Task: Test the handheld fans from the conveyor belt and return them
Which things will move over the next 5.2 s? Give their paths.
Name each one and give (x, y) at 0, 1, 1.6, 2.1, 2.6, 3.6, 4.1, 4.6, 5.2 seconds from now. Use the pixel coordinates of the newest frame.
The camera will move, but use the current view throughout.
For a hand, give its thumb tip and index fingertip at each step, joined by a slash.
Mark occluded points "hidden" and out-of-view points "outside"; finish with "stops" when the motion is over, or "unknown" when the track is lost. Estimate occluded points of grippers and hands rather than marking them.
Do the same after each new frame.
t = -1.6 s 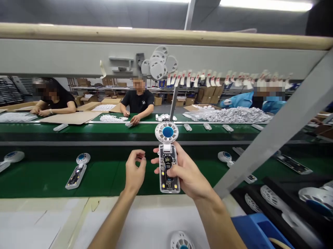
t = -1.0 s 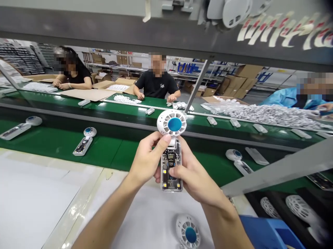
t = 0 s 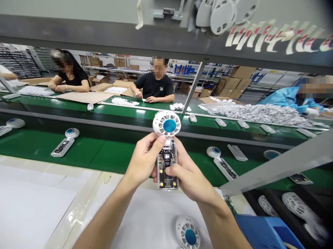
white handheld fan with blue center: (168, 151) (169, 151) (160, 155) (135, 147) (117, 141) (138, 150) (130, 147) (100, 138) (100, 138)
white handheld fan with blue center: (221, 163) (221, 163) (221, 163) (221, 163) (227, 157) (248, 134) (205, 140) (175, 147) (163, 155)
left hand: (167, 136)/(167, 145) (167, 137)/(169, 142) (171, 142)/(166, 152) unknown
right hand: (165, 169)/(162, 135) (165, 168)/(164, 133) (161, 173)/(158, 135) (185, 144)/(182, 136) unknown

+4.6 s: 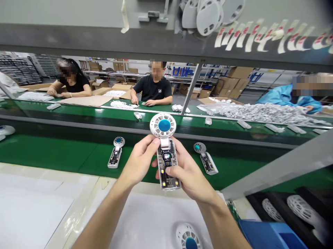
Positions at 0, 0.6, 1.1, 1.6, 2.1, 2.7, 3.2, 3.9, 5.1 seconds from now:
white handheld fan with blue center: (166, 152) (154, 161) (136, 150) (124, 143) (149, 155) (137, 155) (90, 148) stops
white handheld fan with blue center: (206, 158) (206, 158) (184, 155) (186, 135) (190, 145) (187, 150) (186, 147) (188, 146) (212, 157)
left hand: (161, 138)/(166, 142) (169, 146)/(163, 152) unknown
right hand: (165, 169)/(164, 136) (157, 179)/(153, 138) (183, 156)/(187, 151) (185, 146)/(182, 134) (186, 158)/(187, 133) (182, 163)/(181, 134) (180, 160)/(181, 134) (181, 164)/(181, 131) (188, 152)/(194, 144)

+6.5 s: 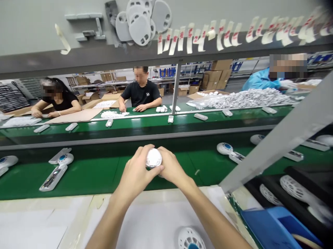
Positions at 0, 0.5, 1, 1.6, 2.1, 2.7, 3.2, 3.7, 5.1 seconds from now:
white handheld fan with blue center: (153, 159) (143, 165) (136, 163) (123, 169) (29, 174) stops
white handheld fan with blue center: (233, 154) (233, 154) (220, 156) (200, 164) (181, 146) (154, 155) (152, 158) (154, 156) hidden
white handheld fan with blue center: (276, 148) (276, 148) (276, 148) (276, 148) (276, 148) (276, 148) (276, 148) (276, 148) (185, 152)
left hand: (158, 166)/(154, 149) (142, 154)/(138, 146) (138, 158)/(128, 151) (132, 154)/(126, 149) (133, 151)/(131, 145) (170, 183)/(160, 140) (178, 195)/(166, 139) (177, 194)/(166, 139) unknown
right hand: (156, 165)/(152, 160) (171, 157)/(172, 151) (198, 150)/(206, 145) (194, 155)/(197, 157) (184, 150)/(180, 142) (168, 164)/(165, 135) (166, 170)/(161, 134) (164, 171)/(159, 136) (185, 160)/(188, 151)

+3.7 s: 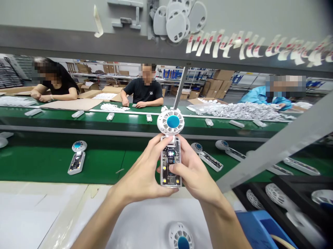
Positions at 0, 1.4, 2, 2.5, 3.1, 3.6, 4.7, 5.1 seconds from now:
white handheld fan with blue center: hidden hidden (136, 158) (49, 154) stops
white handheld fan with blue center: (207, 157) (182, 153) (169, 145) (146, 146) (150, 144) (152, 145) (143, 138) (146, 141)
white handheld fan with blue center: (232, 151) (232, 151) (232, 151) (232, 151) (184, 148) hidden (173, 141) (178, 142)
right hand: (168, 166)/(166, 133) (181, 160)/(185, 152) (168, 153)/(169, 145) (177, 145)/(178, 140) (187, 156)/(194, 152) unknown

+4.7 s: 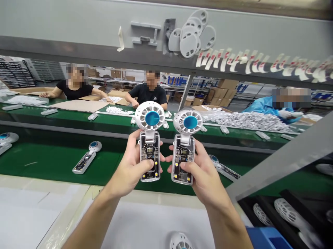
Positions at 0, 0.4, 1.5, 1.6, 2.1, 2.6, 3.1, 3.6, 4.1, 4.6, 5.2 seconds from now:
white handheld fan with blue center: (150, 142) (152, 145) (148, 144) (149, 145) (79, 163) (124, 147) (153, 166) (146, 162) (135, 164) stops
white handheld fan with blue center: (185, 147) (188, 148) (191, 146) (191, 147) (215, 154) (237, 161) (191, 166) (185, 168) stops
white handheld fan with blue center: (224, 169) (224, 169) (224, 169) (224, 169) (224, 169) (224, 169) (224, 169) (224, 169) (122, 161) (136, 136) (155, 148)
white handheld fan with blue center: (276, 171) (276, 171) (276, 171) (276, 171) (276, 171) (276, 171) (276, 171) (165, 165) (198, 139) (202, 140) (192, 150)
left hand: (157, 159)/(147, 133) (159, 161)/(150, 135) (159, 158)/(148, 136) (159, 159)/(148, 136) (107, 145)/(99, 149) (145, 144)/(135, 143) (163, 163)/(155, 155) (148, 157)/(142, 157) (126, 160)/(119, 156) (137, 143)/(131, 133) (161, 163)/(150, 134)

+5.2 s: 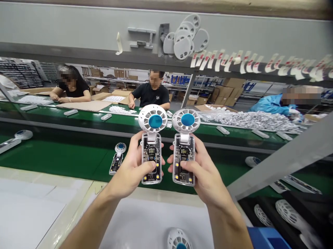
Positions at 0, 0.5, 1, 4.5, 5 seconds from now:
white handheld fan with blue center: hidden hidden hidden (120, 179) (110, 171)
white handheld fan with blue center: (185, 147) (187, 150) (195, 148) hidden hidden
left hand: (158, 160)/(148, 133) (159, 160)/(150, 134) (159, 160)/(151, 136) (149, 162)/(143, 163) (185, 165)/(178, 163)
right hand: (179, 158)/(183, 135) (187, 147)/(189, 139) (197, 144)/(192, 136) unknown

